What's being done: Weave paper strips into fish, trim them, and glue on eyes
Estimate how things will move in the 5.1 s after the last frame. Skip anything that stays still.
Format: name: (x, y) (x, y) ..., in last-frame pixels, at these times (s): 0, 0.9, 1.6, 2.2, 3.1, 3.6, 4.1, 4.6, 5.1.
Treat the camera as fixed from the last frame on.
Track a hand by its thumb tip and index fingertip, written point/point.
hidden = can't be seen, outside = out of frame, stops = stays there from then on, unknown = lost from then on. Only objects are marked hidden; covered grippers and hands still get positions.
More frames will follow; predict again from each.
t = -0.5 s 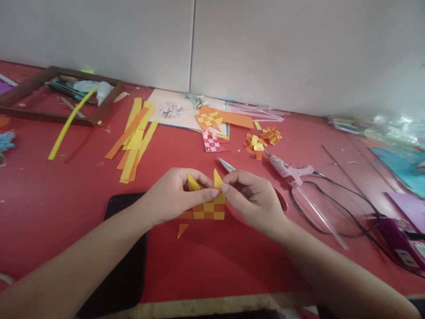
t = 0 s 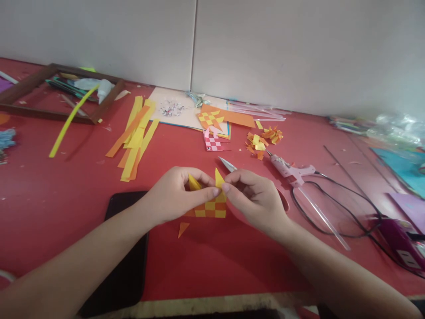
yellow and orange woven paper fish: (209, 202) (207, 190) (210, 190) (213, 192) (216, 194) stops
scissors with yellow and red handles: (234, 171) (248, 184) (248, 192) (249, 194) (250, 195) stops
left hand: (223, 190)/(212, 197) (214, 173)/(206, 179) (217, 178)/(213, 183) (220, 181)/(217, 184) (221, 184)/(218, 187) (221, 183)/(220, 187) (220, 184)/(222, 187) (221, 184)/(220, 186) (221, 183)/(218, 187)
right hand: (222, 186)/(224, 193) (263, 199)/(266, 195) (238, 208)/(263, 204) (239, 209)/(265, 206) (238, 214)/(266, 209) (240, 211)/(271, 209) (241, 210)/(273, 209) stops

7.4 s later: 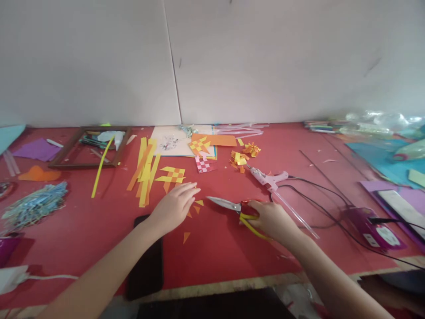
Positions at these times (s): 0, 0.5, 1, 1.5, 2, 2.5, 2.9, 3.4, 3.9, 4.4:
scissors with yellow and red handles: (239, 208) (239, 196) stops
bunch of small yellow and orange paper offcuts: (195, 207) (195, 207) (195, 207) (187, 222) (187, 217) (185, 214) (192, 214) (212, 191) (230, 170) (247, 151)
small orange paper triangle: (186, 237) (186, 237) (186, 237) hidden hidden hidden (194, 218) stops
left hand: (194, 199)/(199, 189) (214, 225)/(205, 199) (164, 240)/(137, 217) (161, 223)/(145, 204) (165, 194)/(165, 185) (165, 189)/(169, 186) stops
right hand: (244, 215)/(249, 210) (248, 208)/(245, 199) (188, 247)/(197, 199) (189, 223)/(179, 213) (194, 219)/(188, 209) (187, 226)/(184, 229) (194, 209)/(188, 212) (243, 147)/(238, 148) (236, 151)/(238, 145) (197, 215)/(194, 208)

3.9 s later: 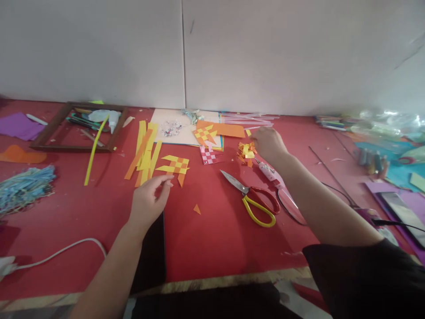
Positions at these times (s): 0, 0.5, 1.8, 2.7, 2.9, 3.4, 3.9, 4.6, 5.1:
clear flower-shaped box of googly eyes: (171, 128) (171, 128) (171, 128) (172, 132) (190, 154) (213, 197) (204, 188) (209, 199) (214, 208)
bunch of small yellow and orange paper offcuts: (240, 164) (260, 144) hidden hidden hidden hidden hidden hidden hidden
left hand: (168, 182)/(171, 178) (168, 181)/(172, 177) (199, 179)/(192, 172) (178, 137)/(158, 118) (196, 163)/(178, 134) (212, 208)/(199, 173) (199, 193)/(197, 174) (206, 209)/(208, 180) (212, 212)/(217, 183)
right hand: (244, 143)/(246, 137) (200, 209)/(197, 201) (227, 163)/(226, 164) (243, 202)/(244, 187) (239, 191)/(239, 181) (224, 192)/(225, 181) (215, 178)/(215, 181) (209, 187)/(206, 192) (223, 199)/(218, 207)

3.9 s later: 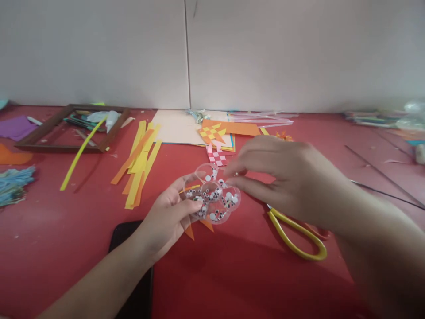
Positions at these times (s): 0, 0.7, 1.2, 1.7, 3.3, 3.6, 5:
clear flower-shaped box of googly eyes: (212, 194) (221, 211) (228, 227) (227, 228) (244, 259) (242, 252) (242, 253)
left hand: (204, 201)/(203, 175) (216, 227)/(218, 184) (226, 233)/(230, 188) (223, 238)/(219, 183) (223, 266)/(234, 193) (221, 266)/(232, 193) (213, 260)/(219, 199)
right hand: (229, 176)/(229, 182) (220, 191)/(216, 200) (241, 212)/(234, 225) (239, 209)/(234, 227) (227, 214)/(233, 232) (225, 211)/(231, 220) unknown

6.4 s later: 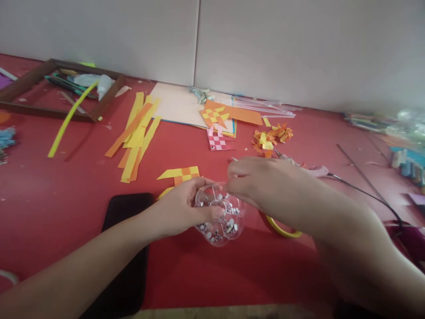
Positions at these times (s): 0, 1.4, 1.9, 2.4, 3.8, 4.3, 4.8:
yellow and orange woven paper fish: (186, 176) (186, 176) (186, 176) (186, 176) (218, 197) (228, 203) (228, 203)
clear flower-shaped box of googly eyes: (219, 214) (215, 202) (182, 147) (183, 142) stops
pink hot glue gun: (309, 169) (309, 169) (309, 169) (309, 169) hidden hidden (305, 180)
small googly eye: hidden (250, 152) (231, 185) stops
left hand: (229, 212)/(219, 192) (217, 190)/(215, 177) (178, 143)/(175, 139) (184, 141)/(169, 115) (219, 192)/(214, 191) (216, 199)/(232, 204) (211, 205)/(218, 220)
right hand: (255, 188)/(247, 200) (266, 157)/(266, 166) (237, 184)/(232, 188) (325, 170)/(306, 161) unknown

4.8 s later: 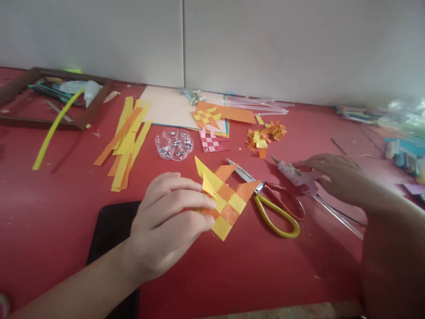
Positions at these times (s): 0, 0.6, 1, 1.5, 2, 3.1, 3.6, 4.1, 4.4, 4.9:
yellow and orange woven paper fish: (222, 206) (225, 219) (226, 222) (225, 232) (223, 241) (219, 247) (226, 234) (211, 201) (212, 197) (214, 186)
short yellow paper scrap: hidden hidden hidden hidden hidden (217, 231) (226, 206) (259, 147) (270, 129) hidden
left hand: (202, 211)/(209, 228) (215, 227)/(223, 237) (216, 234)/(216, 243) (214, 254)/(212, 268) (214, 259)/(215, 270) unknown
right hand: (323, 172)/(298, 166) (245, 234)/(232, 237) (250, 243)/(241, 251) (232, 233)/(216, 214) (233, 242)/(222, 242) (221, 242)/(207, 238) (236, 193)/(235, 204) unknown

